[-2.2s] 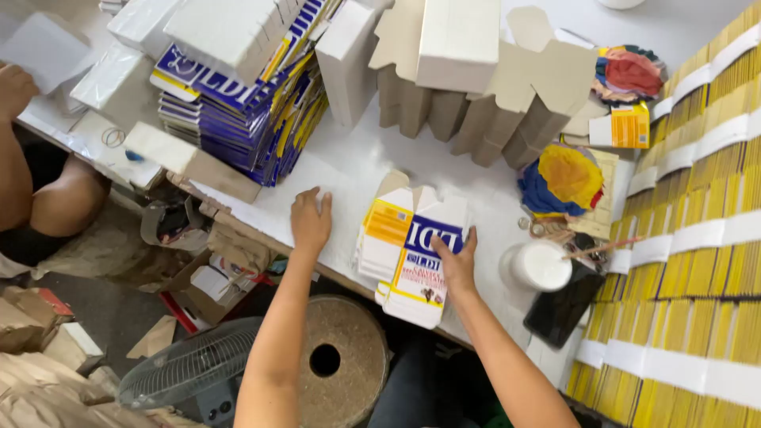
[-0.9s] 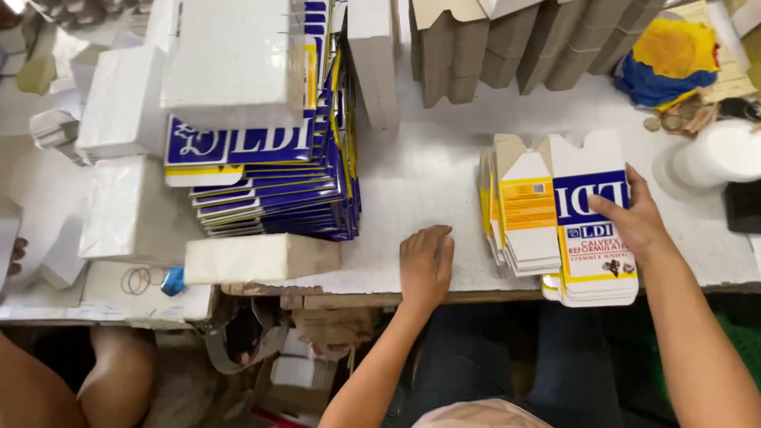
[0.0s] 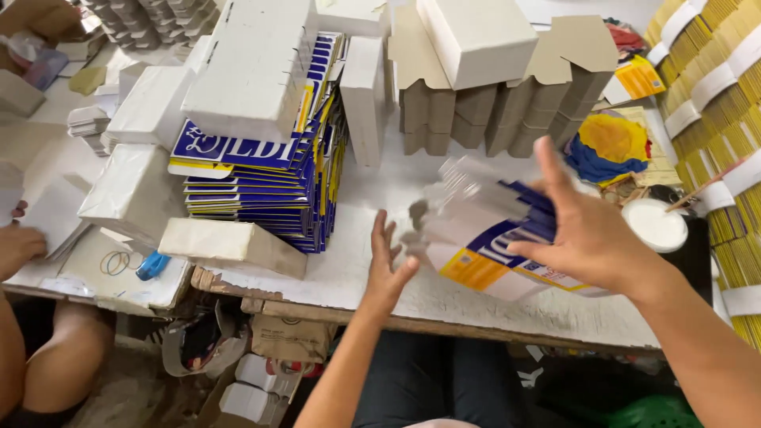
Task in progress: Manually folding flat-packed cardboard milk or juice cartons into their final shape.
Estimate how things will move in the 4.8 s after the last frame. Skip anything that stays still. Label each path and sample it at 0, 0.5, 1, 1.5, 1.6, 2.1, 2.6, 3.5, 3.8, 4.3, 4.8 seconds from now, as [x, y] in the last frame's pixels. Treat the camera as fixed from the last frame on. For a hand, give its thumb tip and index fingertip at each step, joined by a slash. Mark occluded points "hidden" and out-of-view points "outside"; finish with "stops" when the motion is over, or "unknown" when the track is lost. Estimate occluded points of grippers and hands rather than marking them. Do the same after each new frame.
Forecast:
stack of flat LDI cartons: [505, 232] [491, 260] [501, 261] [523, 256] [521, 254] [519, 262] [525, 260] [519, 254] [518, 260] [513, 260] [513, 251]
left hand: [414, 257]/[382, 213] [465, 283]/[408, 185] [475, 284]/[466, 239] [485, 292]/[456, 213] [485, 291]/[457, 213] [481, 297]/[461, 222] [489, 300]/[469, 227] [488, 289]/[455, 217] [486, 296]/[457, 223] [417, 275]/[406, 203] [381, 297]/[358, 180]
right hand: [508, 247]/[546, 131] [493, 293]/[489, 196] [537, 302]/[539, 194] [575, 290]/[630, 211] [574, 287]/[639, 214] [562, 311]/[635, 241] [567, 298]/[651, 248] [563, 295]/[567, 197] [534, 296]/[538, 190] [495, 289]/[498, 196] [497, 279]/[516, 188]

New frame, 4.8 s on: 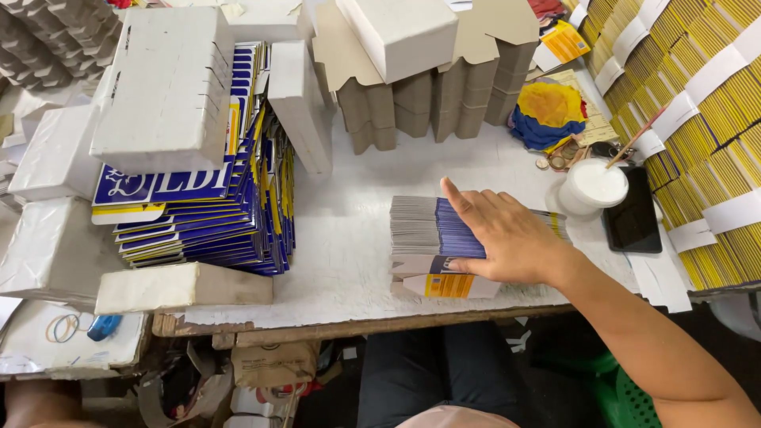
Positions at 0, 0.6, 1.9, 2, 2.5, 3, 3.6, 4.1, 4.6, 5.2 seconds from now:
stack of flat LDI cartons: [461, 240] [462, 235] [465, 254] [465, 256] [461, 252] [474, 252] [493, 246] [480, 231] [488, 231] [484, 218]
left hand: [314, 345]/[251, 224] [295, 248]/[268, 201] [313, 227]/[286, 192] [315, 229]/[289, 195] [368, 410]/[302, 350] [422, 310]/[331, 252] [451, 286]/[388, 198] [450, 272]/[407, 203] [445, 280]/[397, 212] [461, 277]/[408, 200]
right hand: [454, 271]/[449, 176] [454, 265]/[452, 170] [450, 285]/[444, 182] [451, 286]/[445, 183] [457, 282]/[439, 188] [504, 259]/[528, 169] [507, 291]/[509, 232] [520, 279]/[564, 196] [512, 275]/[580, 209] [507, 270]/[507, 246]

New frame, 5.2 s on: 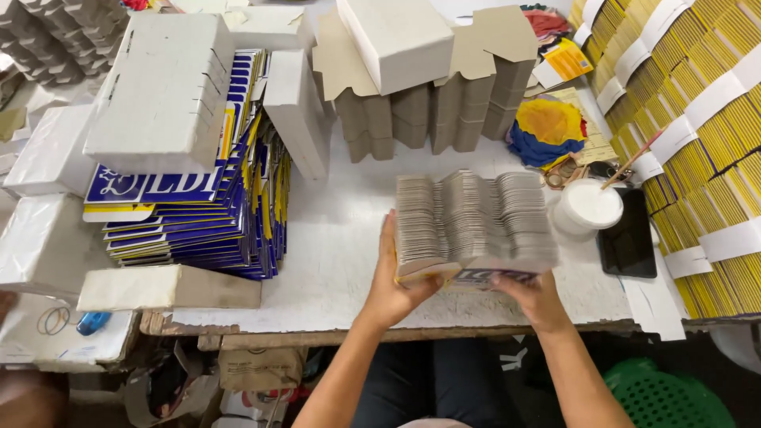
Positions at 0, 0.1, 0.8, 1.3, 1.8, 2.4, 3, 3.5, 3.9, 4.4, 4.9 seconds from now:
stack of flat LDI cartons: [473, 228] [474, 230] [478, 203] [480, 202] [483, 205] [483, 192] stops
left hand: [445, 286]/[395, 208] [445, 278]/[396, 209] [454, 188]/[439, 186] [432, 181]/[424, 175] [432, 163]/[431, 168] [385, 202]/[390, 190] [383, 291]/[365, 274] [395, 294]/[389, 283] [392, 299]/[387, 287] [395, 309]/[394, 297] [395, 296]/[391, 286]
right hand: [495, 281]/[497, 257] [492, 273]/[520, 224] [498, 195]/[529, 177] [508, 186]/[533, 174] [503, 174]/[537, 155] [546, 199]/[578, 159] [524, 333]/[522, 311] [426, 279]/[419, 258] [412, 286]/[407, 262] [411, 289]/[408, 269] [411, 289]/[403, 273]

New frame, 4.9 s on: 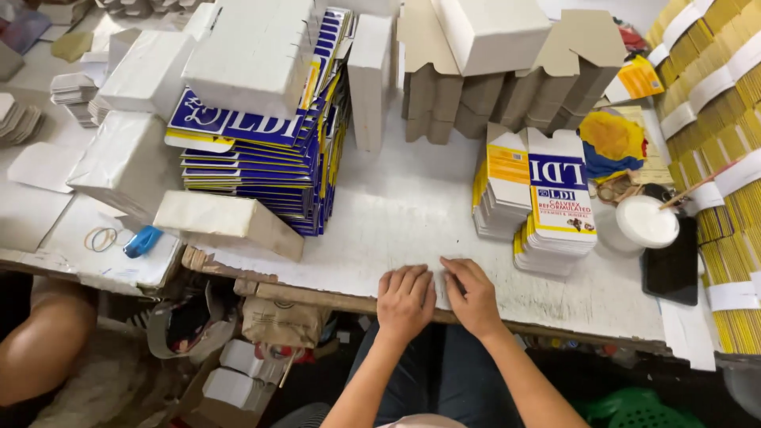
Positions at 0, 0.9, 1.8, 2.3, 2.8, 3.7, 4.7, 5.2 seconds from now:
left hand: [432, 281]/[430, 270] [429, 279]/[427, 268] [428, 280]/[427, 269] [428, 276]/[428, 267] [428, 276]/[428, 267] [428, 277]/[427, 267] [432, 277]/[429, 263] [484, 175]/[456, 162]
right hand: [447, 277]/[442, 260] [446, 272]/[442, 257] [454, 270]/[458, 245] [456, 265]/[458, 242] [457, 266]/[465, 237] [454, 267]/[460, 240] [471, 266]/[477, 243] [540, 220]/[614, 188]

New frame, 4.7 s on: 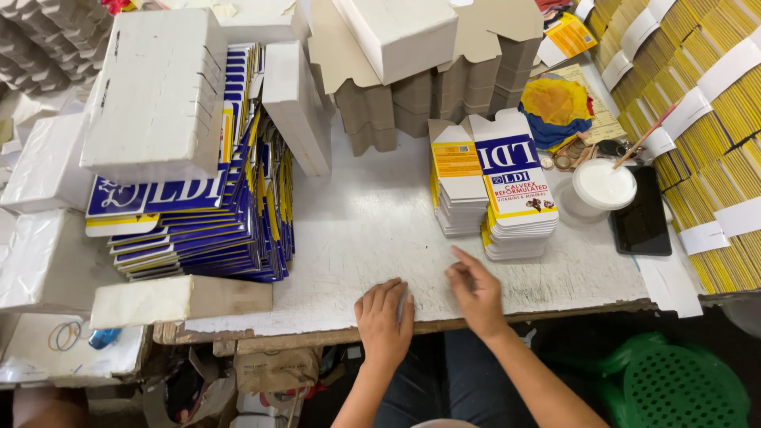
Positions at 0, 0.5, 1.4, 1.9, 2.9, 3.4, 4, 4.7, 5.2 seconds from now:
single LDI carton: hidden hidden [501, 173] [504, 173] [454, 327] [422, 320] [430, 324] [430, 345] [429, 323]
left hand: [409, 297]/[403, 284] [446, 179]/[418, 168] [462, 174]/[450, 170] [462, 169]/[447, 166] [427, 299]/[403, 264] [404, 308]/[390, 267] [404, 299]/[391, 264] [403, 295]/[416, 309] [405, 301]/[389, 260]
right hand: [448, 277]/[450, 252] [508, 219]/[575, 177] [508, 222]/[584, 177] [514, 225]/[587, 175] [463, 327]/[455, 258] [443, 312]/[478, 243] [466, 296]/[475, 252] [463, 300]/[455, 297] [464, 302]/[489, 247]

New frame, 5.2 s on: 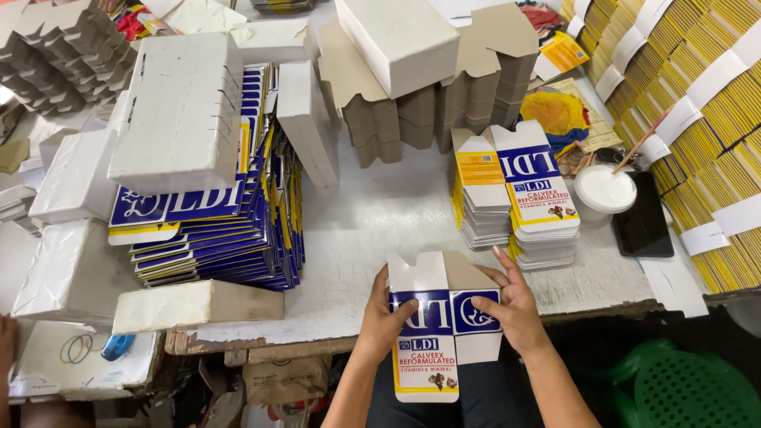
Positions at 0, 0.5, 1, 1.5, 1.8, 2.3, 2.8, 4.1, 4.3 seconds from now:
single LDI carton: [440, 323] [424, 303] [426, 304] [425, 306] [425, 305] [423, 302] [430, 302] [435, 284] [436, 286]
white glue cup with brush: [602, 191] [602, 191] [602, 191] [602, 191] [602, 191] [602, 191] [602, 191] [596, 196] [600, 207]
left hand: [415, 303]/[398, 265] [399, 289]/[390, 257] [400, 289]/[389, 257] [399, 290]/[386, 258] [400, 290]/[387, 258] [399, 287]/[379, 253] [419, 292]/[394, 262] [442, 291]/[402, 256] [442, 292]/[402, 256]
right hand: [473, 301]/[493, 247] [537, 262]/[608, 238] [509, 264]/[602, 237] [491, 271]/[517, 240] [451, 282]/[468, 239] [448, 279]/[465, 239] [449, 283]/[468, 247] [574, 214]/[664, 179] [579, 228]/[668, 185]

